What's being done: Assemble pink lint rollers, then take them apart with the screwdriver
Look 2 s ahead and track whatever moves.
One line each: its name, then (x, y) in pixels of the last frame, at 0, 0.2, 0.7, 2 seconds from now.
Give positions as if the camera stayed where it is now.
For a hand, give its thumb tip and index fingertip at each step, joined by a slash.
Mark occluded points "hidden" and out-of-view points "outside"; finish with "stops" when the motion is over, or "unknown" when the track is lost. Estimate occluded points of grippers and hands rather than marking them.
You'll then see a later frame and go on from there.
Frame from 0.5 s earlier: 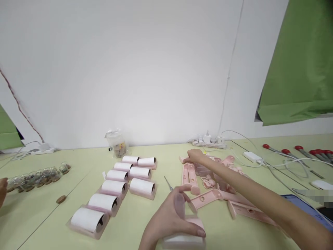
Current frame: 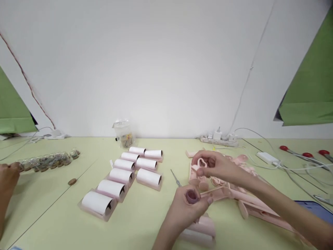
pink lint roller head with white roll: (199, 230) (199, 232) (198, 233) (191, 223)
pink heart-shaped end cap: (199, 165) (195, 184) (196, 188) (196, 192)
left hand: (212, 197)/(198, 205) (206, 203)/(198, 205) (204, 207)/(200, 204) (186, 189)/(195, 195)
right hand: (192, 169)/(193, 166) (190, 197)/(194, 188) (185, 195)/(193, 194) (187, 199)/(173, 198)

